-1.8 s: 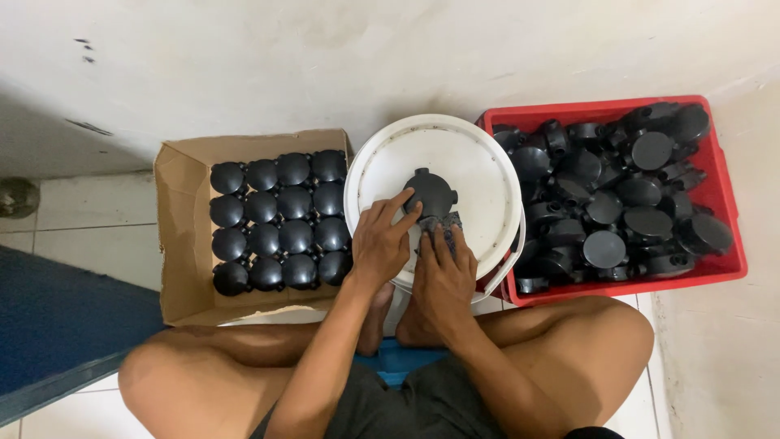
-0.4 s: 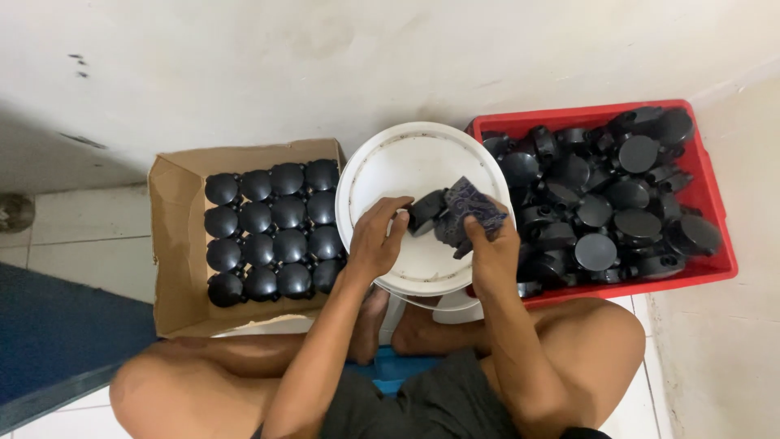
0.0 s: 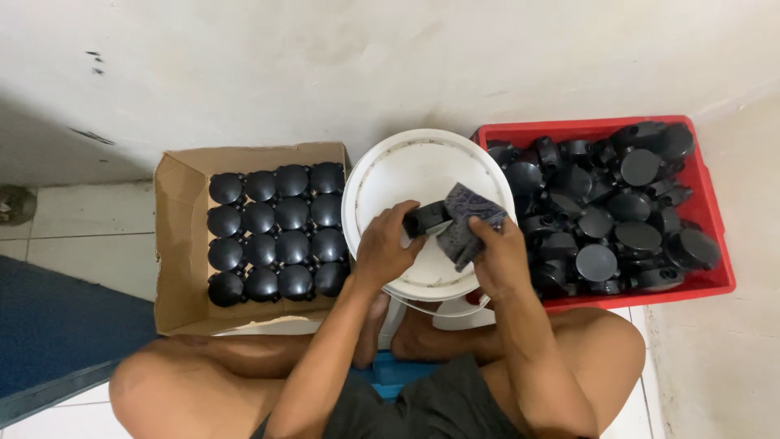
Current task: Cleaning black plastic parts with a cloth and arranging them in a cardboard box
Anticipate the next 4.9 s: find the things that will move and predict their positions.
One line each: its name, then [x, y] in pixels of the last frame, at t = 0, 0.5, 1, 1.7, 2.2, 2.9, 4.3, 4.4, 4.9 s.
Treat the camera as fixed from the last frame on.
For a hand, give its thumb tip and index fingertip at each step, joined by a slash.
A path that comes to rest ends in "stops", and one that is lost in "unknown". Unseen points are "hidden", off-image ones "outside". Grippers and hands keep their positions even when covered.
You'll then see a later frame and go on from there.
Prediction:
blue patterned cloth: [468, 224] [432, 210] [438, 207] [440, 205] [452, 204] [451, 220] [441, 205] [425, 204] [426, 246]
right hand: [473, 215]/[478, 209] [435, 236]/[434, 204] [409, 262]/[435, 210] [434, 233]/[449, 195] [434, 235]/[454, 198] [466, 239]/[468, 207] [453, 230]/[452, 199] [447, 226]/[435, 201] [473, 216]/[428, 219]

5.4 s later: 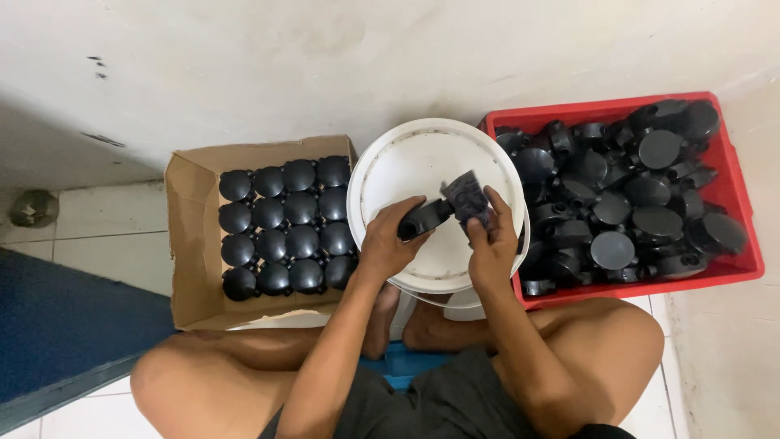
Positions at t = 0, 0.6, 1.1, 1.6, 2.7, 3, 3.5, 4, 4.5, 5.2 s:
black round plastic part: [424, 218] [435, 230] [430, 226] [424, 223] [422, 223] [429, 224] [431, 222] [426, 218] [432, 217] [422, 219]
blue patterned cloth: [468, 201] [469, 232] [454, 240] [441, 239] [444, 244] [468, 236] [449, 206] [458, 194] [470, 202] [444, 193]
left hand: [428, 232]/[422, 199] [425, 241]/[440, 211] [422, 233]/[431, 206] [422, 236]/[428, 213] [419, 222]/[422, 210] [432, 239]/[422, 203] [441, 248]/[428, 194] [428, 237]/[425, 196] [432, 237]/[427, 197] [422, 232]/[424, 200]
right hand: [479, 220]/[497, 189] [457, 227]/[463, 199] [443, 245]/[452, 235] [430, 264]/[418, 222] [433, 253]/[444, 213] [459, 226]/[469, 196] [452, 228]/[442, 216] [424, 241]/[438, 199] [434, 242]/[449, 205] [412, 242]/[424, 199]

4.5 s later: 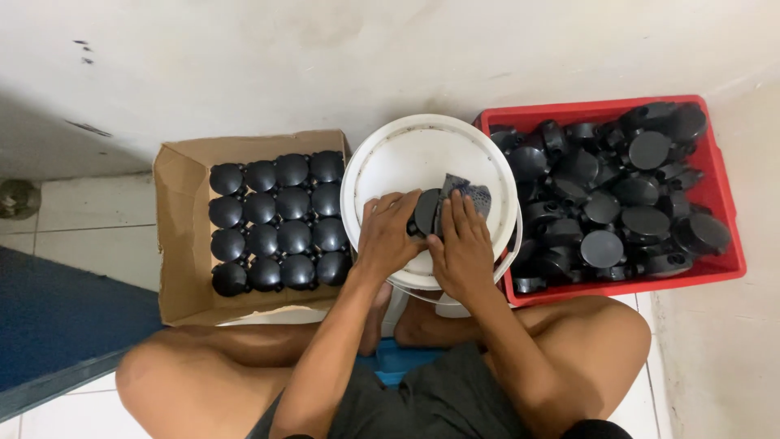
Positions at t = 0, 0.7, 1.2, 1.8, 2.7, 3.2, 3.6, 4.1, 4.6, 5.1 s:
black round plastic part: [427, 212] [417, 215] [422, 213] [417, 213] [433, 213] [433, 205] [435, 201] [278, 174] [249, 200] [252, 183]
blue patterned cloth: [464, 199] [439, 189] [452, 187] [442, 187] [484, 201] [477, 204] stops
left hand: [427, 232]/[422, 192] [417, 227]/[419, 195] [415, 228]/[419, 192] [414, 229]/[415, 193] [433, 222]/[420, 203] [421, 203]/[407, 186] [418, 207]/[407, 187] [259, 188]/[248, 166] [246, 206]/[241, 206] [249, 189]/[239, 192]
right hand: [429, 237]/[444, 201] [406, 236]/[419, 195] [412, 230]/[431, 192] [407, 228]/[422, 190] [446, 230]/[459, 201] [447, 222]/[461, 203] [450, 216]/[455, 201] [307, 198]/[308, 166] [257, 219]/[263, 199] [255, 207]/[269, 190]

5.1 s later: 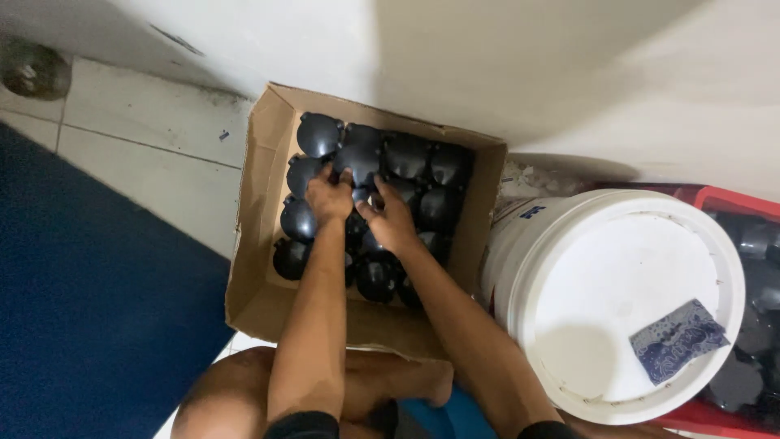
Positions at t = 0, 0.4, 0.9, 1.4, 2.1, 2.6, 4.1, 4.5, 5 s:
black round plastic part: [357, 163] [362, 143] [363, 140] [366, 140] [366, 140] [366, 140] hidden hidden hidden
black round plastic part: hidden hidden hidden hidden hidden hidden [760, 371] outside outside
left hand: [349, 168]/[332, 163] [354, 150]/[340, 143] [357, 150]/[343, 149] [360, 157]/[344, 152] [447, 194]/[438, 178] [751, 314]/outside [744, 377]/[749, 356] outside outside
right hand: [359, 204]/[375, 179] [360, 181]/[371, 162] [368, 178]/[373, 161] [379, 178]/[382, 164] [450, 200]/[459, 162] outside outside/[779, 374] outside outside

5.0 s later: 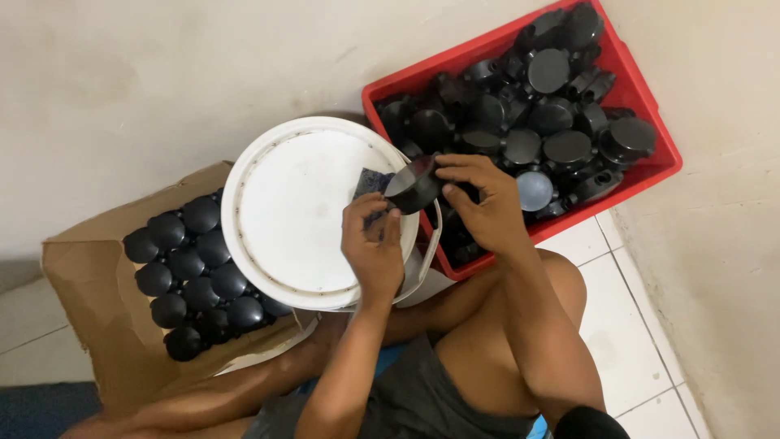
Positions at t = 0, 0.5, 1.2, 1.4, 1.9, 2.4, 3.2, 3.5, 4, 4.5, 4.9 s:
blue patterned cloth: [372, 189] [372, 189] [372, 204] [370, 207] [321, 223] [313, 219] [312, 218] [312, 220] [323, 227] [322, 229] [308, 220]
black round plastic part: [413, 185] [300, 228] [287, 238] [288, 241] [278, 245] [278, 245] [282, 250] [289, 247] [289, 238] [284, 246] [281, 244]
left hand: [392, 207]/[385, 207] [287, 248]/[261, 234] [297, 252]/[254, 234] [294, 253]/[257, 237] [294, 270]/[250, 230] [298, 272]/[253, 229] [305, 263]/[256, 228] [313, 264]/[265, 226] [311, 268]/[262, 225] [293, 257]/[257, 221] [296, 265]/[257, 221]
right hand: [447, 185]/[436, 169] [319, 225]/[332, 205] [359, 195]/[379, 174] [363, 196]/[372, 192] [290, 278]/[292, 257] [289, 269]/[283, 236] [302, 268]/[288, 229] [299, 264]/[285, 229] [310, 272]/[297, 235] [306, 291]/[292, 250] [279, 274]/[259, 237]

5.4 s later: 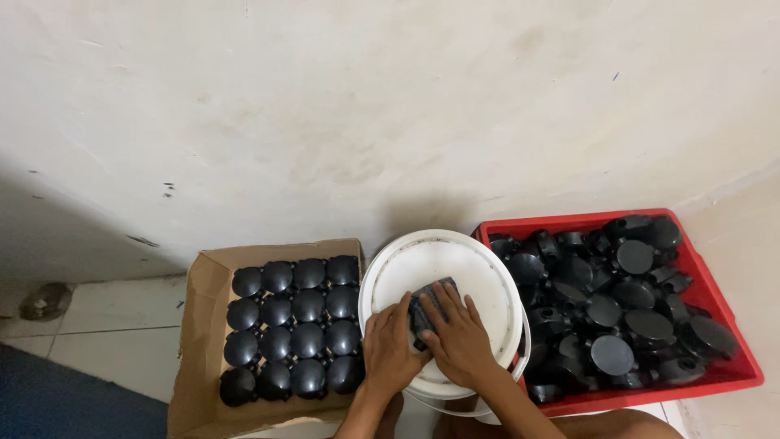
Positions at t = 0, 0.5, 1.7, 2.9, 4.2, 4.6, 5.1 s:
blue patterned cloth: [433, 305] [443, 316] [444, 322] [438, 318] hidden [424, 313] [457, 330]
black round plastic part: [418, 322] [422, 319] [429, 314] [421, 322] [431, 324] [424, 328] [435, 319]
left hand: [435, 343]/[408, 294] [427, 349]/[408, 294] [422, 351]/[409, 295] [421, 340]/[408, 296] [440, 354]/[416, 302] [438, 347]/[416, 299] [439, 345]/[420, 299]
right hand: [424, 330]/[422, 294] [431, 359]/[431, 319] [424, 371]/[427, 327] [410, 382]/[413, 337] [444, 305]/[456, 314] [428, 312]/[425, 294] [456, 341]/[463, 312]

